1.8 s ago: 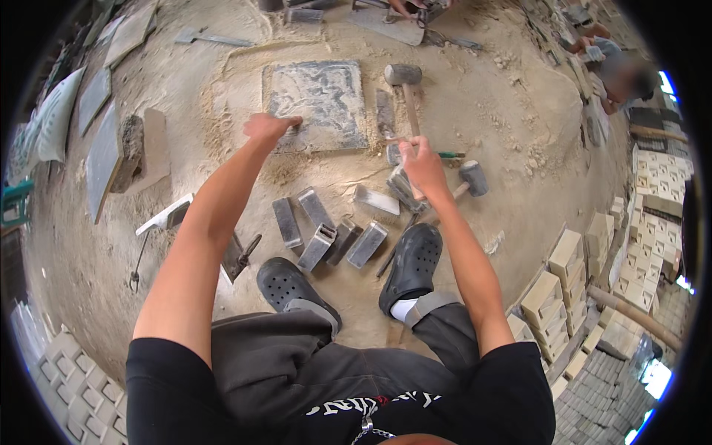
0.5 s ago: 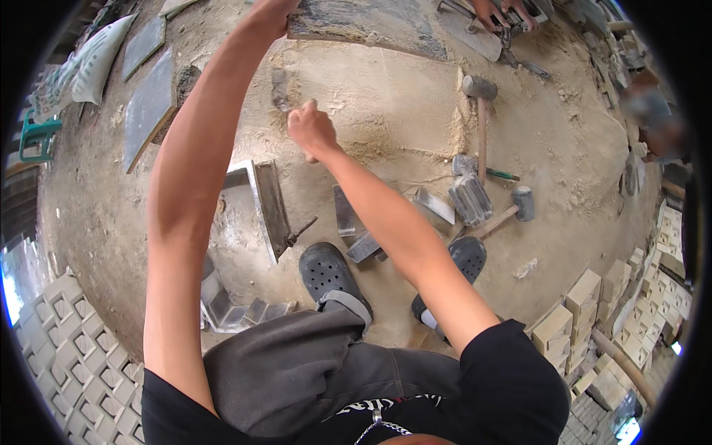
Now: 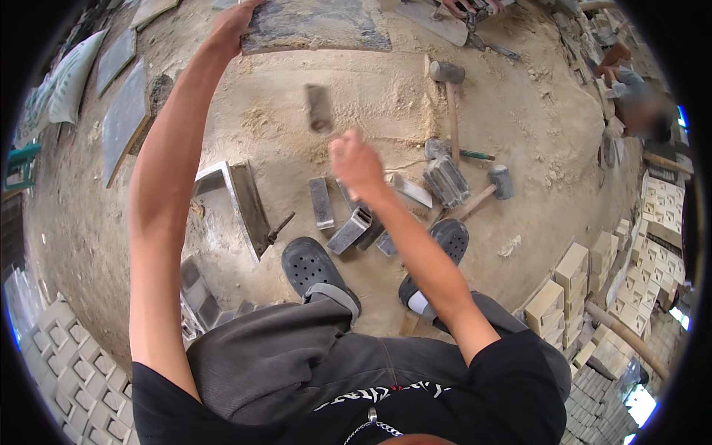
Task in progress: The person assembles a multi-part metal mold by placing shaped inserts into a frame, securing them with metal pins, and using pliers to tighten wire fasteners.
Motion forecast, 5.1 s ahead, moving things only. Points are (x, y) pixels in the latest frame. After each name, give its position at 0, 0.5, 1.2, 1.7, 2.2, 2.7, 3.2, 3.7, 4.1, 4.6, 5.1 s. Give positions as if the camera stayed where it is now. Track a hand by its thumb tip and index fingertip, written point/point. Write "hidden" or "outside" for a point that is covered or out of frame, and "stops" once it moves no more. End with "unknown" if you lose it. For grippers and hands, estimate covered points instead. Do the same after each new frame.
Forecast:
square gray base slab: (315, 22) (287, 36) (258, 36) outside (251, 11) (257, 33) (259, 37) (270, 35) (280, 33) (273, 32) (267, 33)
wooden-handled trowel: (327, 129) (406, 131) (427, 112) (237, 90) (339, 54) (342, 120) (314, 135) (349, 125) (303, 162) (344, 124) (365, 143)
left hand: outside/(267, 9) (243, 32)/(242, 47) (206, 33)/(212, 47) outside/(194, 5) (190, 16)/(203, 22) (205, 33)/(214, 45) (209, 30)/(214, 42) (216, 28)/(232, 35) (235, 30)/(235, 44) (228, 33)/(231, 46) (215, 27)/(224, 38)
right hand: (338, 144)/(350, 142) (411, 145)/(424, 142) (429, 121)/(442, 115) (244, 89)/(257, 85) (346, 54)/(357, 59) (360, 122)/(373, 115) (325, 145)/(336, 144) (360, 133)/(370, 133) (312, 169)/(321, 164) (354, 134)/(365, 136) (371, 151)/(381, 147)

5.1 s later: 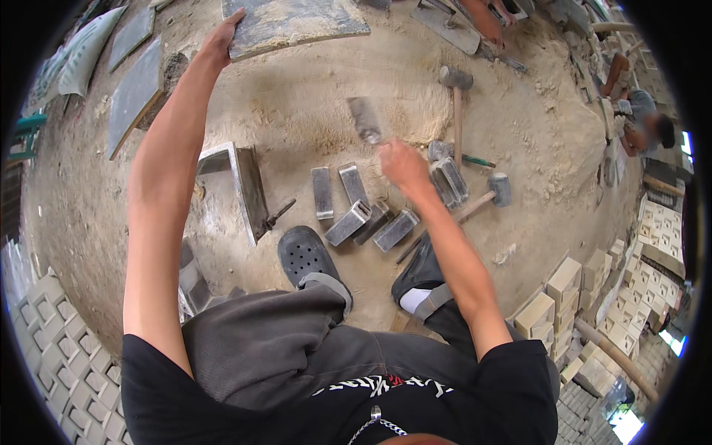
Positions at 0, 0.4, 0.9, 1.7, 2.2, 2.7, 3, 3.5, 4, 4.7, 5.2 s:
square gray base slab: (294, 22) (297, 21) (307, 13) (326, 68) (351, 87) (352, 91) stops
wooden-handled trowel: (376, 140) (402, 139) (362, 100) (423, 134) (503, 126) (429, 114) (382, 97) (452, 112) (404, 77) (358, 84) (358, 111)
left hand: (244, 10)/(251, 22) (248, 9)/(256, 21) (256, 4)/(263, 17) (292, 58)/(282, 71) (320, 77)/(299, 88) (306, 78)/(298, 82) (303, 106)/(290, 101) (361, 92)/(320, 79) (345, 127)/(313, 105) (399, 164)/(386, 139) (318, 161)/(309, 155)
right hand: (381, 147)/(391, 146) (399, 148)/(410, 148) (367, 109)/(374, 112) (430, 148)/(435, 149) (510, 120)/(507, 135) (432, 126)/(438, 125) (387, 111)/(391, 106) (450, 121)/(454, 118) (412, 91)/(411, 80) (372, 90)/(366, 81) (377, 118)/(365, 114)

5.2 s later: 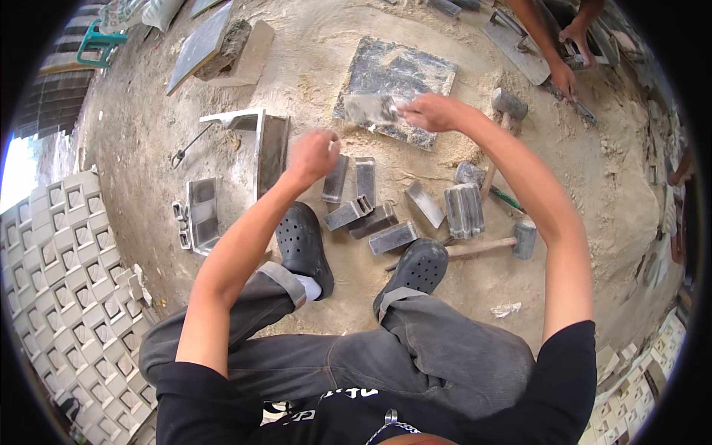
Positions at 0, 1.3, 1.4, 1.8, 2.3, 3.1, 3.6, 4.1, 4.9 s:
wooden-handled trowel: (393, 109) (378, 89) (378, 88) (383, 93) (437, 162) (443, 92) (516, 149) (518, 199) (525, 175)
left hand: (338, 147)/(334, 140) (287, 128)/(283, 122) (284, 129)/(282, 123) (316, 124)/(315, 108) (365, 133)/(345, 100) (377, 126)/(351, 99) (439, 94)/(413, 66) (436, 71)/(412, 48) (162, 135)/(154, 139)
right hand: (408, 121)/(400, 115) (380, 97)/(376, 92) (384, 98)/(379, 94) (395, 99)/(390, 99) (447, 172)/(442, 167) (443, 94)/(439, 103) (523, 156)/(519, 149) (520, 205)/(522, 200) (518, 151)/(528, 137)

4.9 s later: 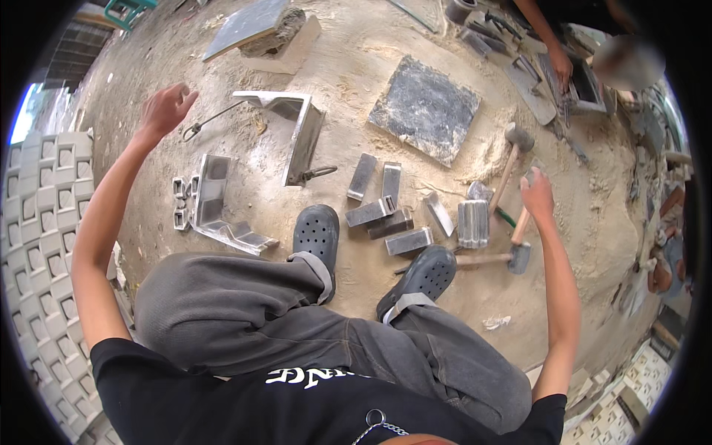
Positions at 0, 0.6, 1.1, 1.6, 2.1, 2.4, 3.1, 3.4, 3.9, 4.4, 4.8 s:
L-shaped metal mold half with looped rods: (303, 120) (305, 110) (305, 96) (427, 78) (464, 100) (464, 95) stops
left hand: (198, 94)/(186, 96) (276, 115)/(277, 97) (268, 107)/(266, 100) (360, 78)/(355, 71) (409, 81)/(410, 74) (413, 72)/(414, 66) (358, 34)/(358, 25) (335, 60)/(338, 47) (323, 82)/(328, 62) (309, 35)/(311, 12) (287, 22)/outside
right hand: (523, 180)/(532, 169) (280, 163)/(317, 169) (313, 146)/(331, 157) (450, 141)/(470, 152) (463, 146)/(474, 157) (456, 139)/(464, 150) (435, 167)/(450, 161) (439, 161)/(450, 157) (439, 169)/(450, 158) (445, 173)/(458, 168) (455, 128)/(465, 143)

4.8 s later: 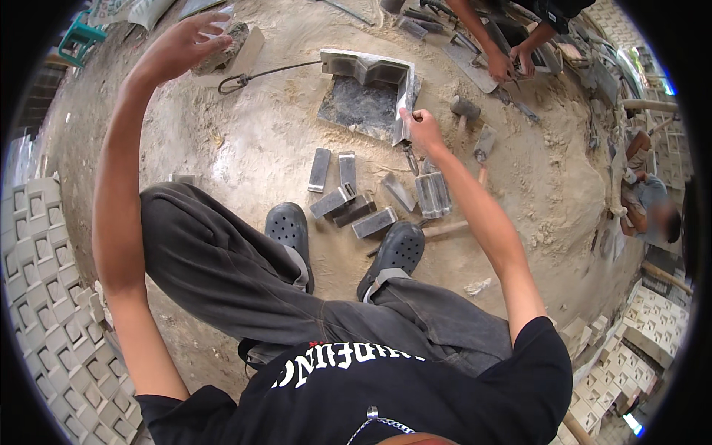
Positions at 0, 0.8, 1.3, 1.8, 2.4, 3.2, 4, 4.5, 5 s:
L-shaped metal mold half with looped rods: (397, 76) (398, 78) (405, 76) (409, 75) stops
L-shaped notched metal mold half: (184, 180) (184, 180) (184, 180) (184, 180) (184, 180) (177, 224) (215, 104) (322, 111) (331, 114)
left hand: (229, 39)/(227, 15) (218, 46)/(216, 22) (222, 49)/(221, 24) (196, 61)/(198, 39) (179, 217)/(154, 213) (186, 208)/(175, 216) (229, 48)/(218, 47) (313, 76)/(304, 76) (320, 87)/(308, 90)
right hand: (397, 109)/(410, 123) (399, 113)/(404, 115) (402, 111)/(408, 120) (398, 108)/(409, 121) (423, 145)/(429, 154) (432, 160)/(438, 162) (383, 183)/(387, 161) (382, 141)/(393, 160) (398, 144)/(406, 151)

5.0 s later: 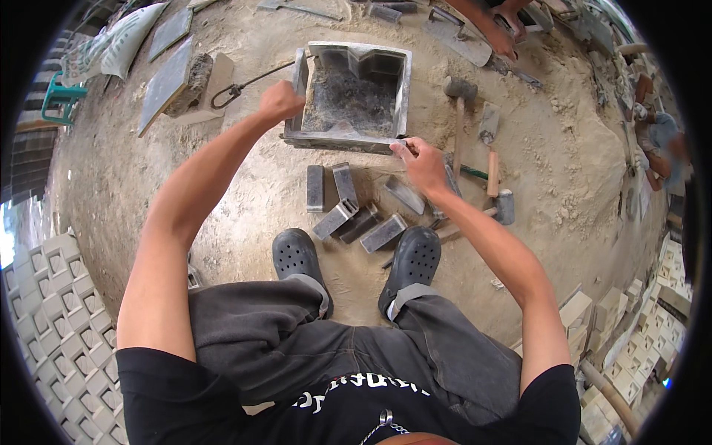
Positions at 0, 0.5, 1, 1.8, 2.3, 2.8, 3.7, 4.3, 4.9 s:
left hand: (298, 99)/(287, 104) (309, 95)/(297, 98) (308, 89)/(286, 80) (394, 141)/(413, 117) (382, 148)/(389, 132) (435, 169)/(416, 167) (411, 179)/(390, 178) (377, 147)/(411, 117) (387, 143)/(414, 117)
right hand: (393, 145)/(404, 149) (397, 145)/(412, 126) (394, 161)/(410, 159) (402, 168)/(406, 165) (399, 133)/(395, 134) (400, 127)/(395, 129) (390, 156)/(391, 158) (399, 153)/(393, 156) (389, 159)/(387, 165)

